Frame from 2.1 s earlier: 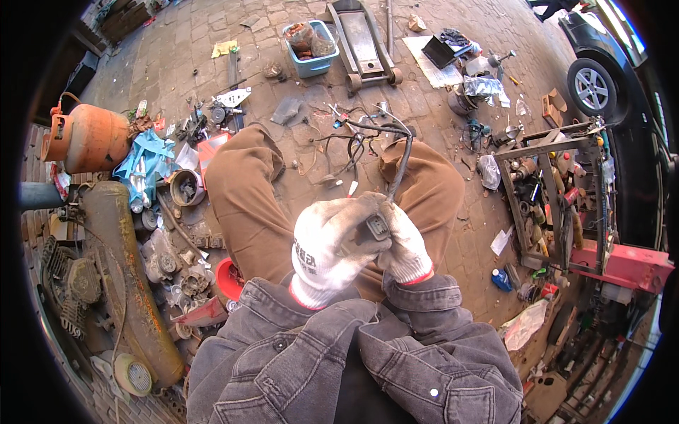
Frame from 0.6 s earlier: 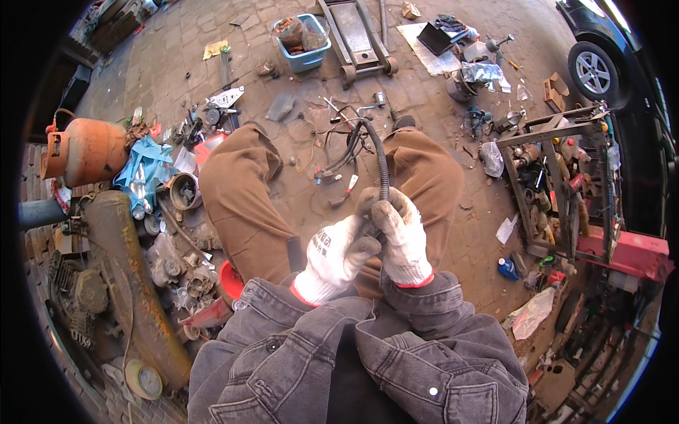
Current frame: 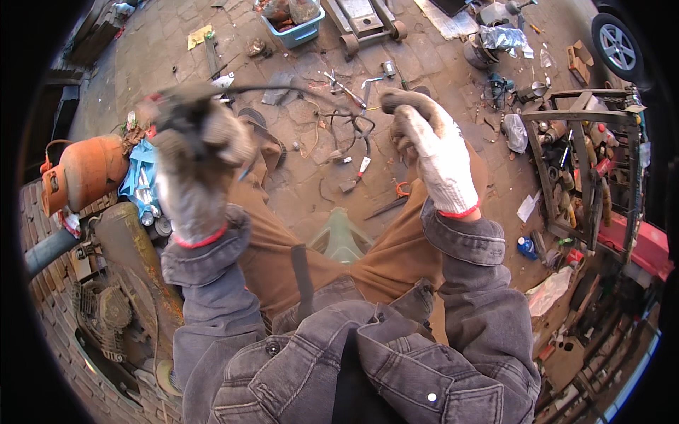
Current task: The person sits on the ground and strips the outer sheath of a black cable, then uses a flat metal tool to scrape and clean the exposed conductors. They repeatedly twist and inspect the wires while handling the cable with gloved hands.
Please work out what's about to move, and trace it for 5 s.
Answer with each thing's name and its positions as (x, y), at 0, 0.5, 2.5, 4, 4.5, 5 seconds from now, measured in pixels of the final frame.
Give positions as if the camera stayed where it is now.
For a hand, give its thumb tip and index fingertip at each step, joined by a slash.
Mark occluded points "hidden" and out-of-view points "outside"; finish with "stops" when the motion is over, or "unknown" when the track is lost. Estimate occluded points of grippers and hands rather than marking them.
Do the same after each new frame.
black cable wiring harness: (271, 89) (272, 89) (268, 163) (286, 196) stops
dark-handled screwdriver: (348, 93) (348, 93) (374, 209) (392, 294) (393, 295) (397, 287)
left hand: (158, 147)/(208, 97) (239, 78)/(253, 85) (339, 240)/(333, 212) (332, 271)/(326, 247) (330, 275)/(325, 251) (349, 287)/(340, 247)
right hand: (401, 116)/(387, 106) (413, 112)/(407, 107) (413, 246)/(406, 212) (435, 313)/(425, 280) (438, 312)/(428, 281) (434, 308)/(421, 275)

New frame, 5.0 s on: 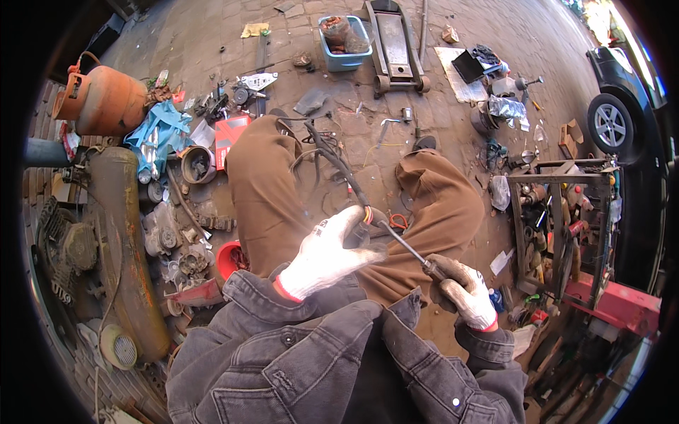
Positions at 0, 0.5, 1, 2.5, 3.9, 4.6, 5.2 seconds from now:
black cable wiring harness: (339, 167) (338, 167) (337, 167) (360, 162) (389, 159) (404, 162) (437, 175)
dark-handled screwdriver: (418, 258) (408, 262) (404, 262) (381, 254) (395, 187) (441, 180) (461, 193)
left hand: (376, 255)/(372, 221) (385, 247)/(364, 206) (376, 248)/(351, 203) (321, 195)/(320, 172) (349, 219)/(346, 183) (375, 241)/(366, 213) (392, 259)/(387, 230)
right hand: (445, 282)/(428, 263) (432, 289)/(423, 265) (428, 288)/(418, 266) (391, 288)/(389, 251) (379, 222)/(383, 208) (415, 204)/(402, 204) (441, 214)/(428, 213)

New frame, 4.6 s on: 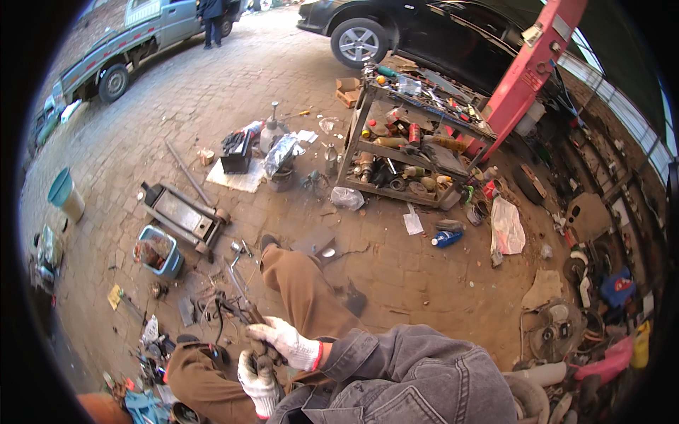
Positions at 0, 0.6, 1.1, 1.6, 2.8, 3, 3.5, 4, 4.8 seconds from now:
black cable wiring harness: (223, 313) (241, 297) (237, 316) (226, 322) (215, 275) (214, 267) (216, 273) (223, 288) (233, 319)
dark-handled screwdriver: (245, 297) (262, 287) (251, 309) (250, 312) hidden hidden hidden hidden hidden
flat metal scraper blade: hidden hidden hidden hidden hidden hidden (386, 98) (297, 316) (306, 324)
left hand: (264, 365)/(255, 351) (283, 363)/(266, 350) (276, 364)/(268, 354) (216, 368)/(226, 362) (177, 318)/(182, 318) (180, 315)/(188, 308) (184, 312)/(193, 307) (242, 335)/(245, 313) (289, 371)/(255, 341)
right hand: (248, 328)/(248, 333) (268, 312)/(263, 321) (259, 328)/(257, 335) (265, 328)/(259, 319) (363, 98)/(375, 93) (374, 82)/(387, 85) (394, 106)/(395, 110) (313, 304)/(313, 305) (293, 354)/(286, 318)

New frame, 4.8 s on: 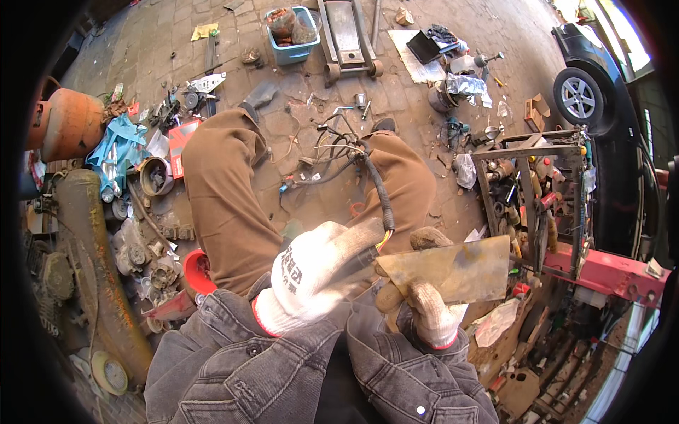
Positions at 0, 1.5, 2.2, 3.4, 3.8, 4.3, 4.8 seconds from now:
black cable wiring harness: (373, 178) (369, 186) (367, 184) (361, 184) (360, 187) (356, 187) (343, 185)
flat metal scraper blade: (451, 271) (428, 239) (422, 233) (418, 250) (412, 234) (399, 243) (357, 284)
left hand: (361, 281)/(380, 227) (343, 296)/(361, 251) (350, 286)/(359, 251) (350, 286)/(361, 244) (356, 293)/(364, 256) (344, 287)/(351, 250) (336, 264)/(340, 232)
right hand: (418, 289)/(417, 234) (399, 265)/(396, 244) (392, 259)/(386, 244) (384, 266)/(378, 254) (385, 260)/(374, 255) (369, 268)/(367, 253) (353, 272)/(354, 264)

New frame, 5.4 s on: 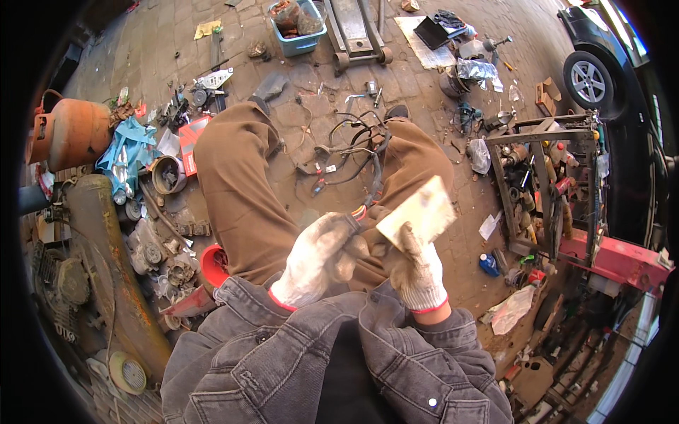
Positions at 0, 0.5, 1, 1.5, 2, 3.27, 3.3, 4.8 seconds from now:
flat metal scraper blade: (420, 215) (416, 194) (431, 215) (437, 246) (428, 259) (443, 225) (443, 225) (419, 230)
left hand: (339, 226)/(357, 223) (349, 241)/(361, 221) (346, 247)/(343, 206) (353, 258)/(362, 216) (354, 245)/(351, 203) (356, 250)/(364, 214) (356, 251)/(365, 214) (350, 259)/(354, 232)
right hand: (408, 229)/(391, 215) (393, 210)/(383, 201) (405, 240)/(392, 218) (382, 261)/(376, 234) (376, 255)/(381, 237) (393, 250)/(389, 230) (394, 248)/(390, 228) (379, 255)/(380, 242)

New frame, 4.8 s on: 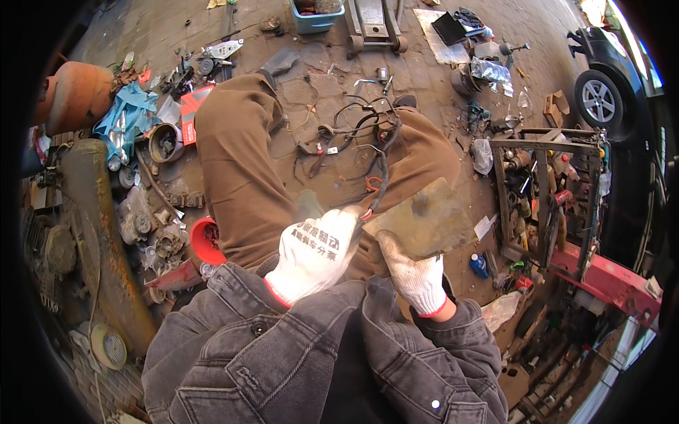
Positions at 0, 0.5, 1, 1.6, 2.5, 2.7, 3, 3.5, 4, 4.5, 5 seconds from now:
black cable wiring harness: (382, 161) (382, 169) (380, 166) (369, 156) (372, 119) (377, 120) (375, 119) (390, 112) (415, 111) (401, 119) (415, 120)
flat metal scraper blade: (422, 220) (417, 205) (407, 200) (350, 239) (420, 149) (420, 134) (417, 126) (435, 130) (464, 134) (452, 152) (470, 153)
left hand: (348, 244)/(355, 215) (358, 259)/(357, 231) (357, 261)/(354, 233) (343, 222)/(344, 200) (362, 228)/(371, 208) (376, 216)/(366, 195) (382, 212)/(366, 189) (351, 194)/(390, 219) (357, 200)/(402, 223) (390, 249)/(376, 205) (392, 247)/(383, 207)
right hand: (379, 242)/(381, 229) (387, 233)/(381, 229) (384, 236)/(375, 224) (365, 234)/(361, 215) (428, 144)/(405, 142) (429, 133)/(415, 134) (426, 125)/(414, 136) (444, 130)/(418, 137) (478, 147)/(453, 186) (459, 161)/(425, 150) (470, 154)/(446, 162)

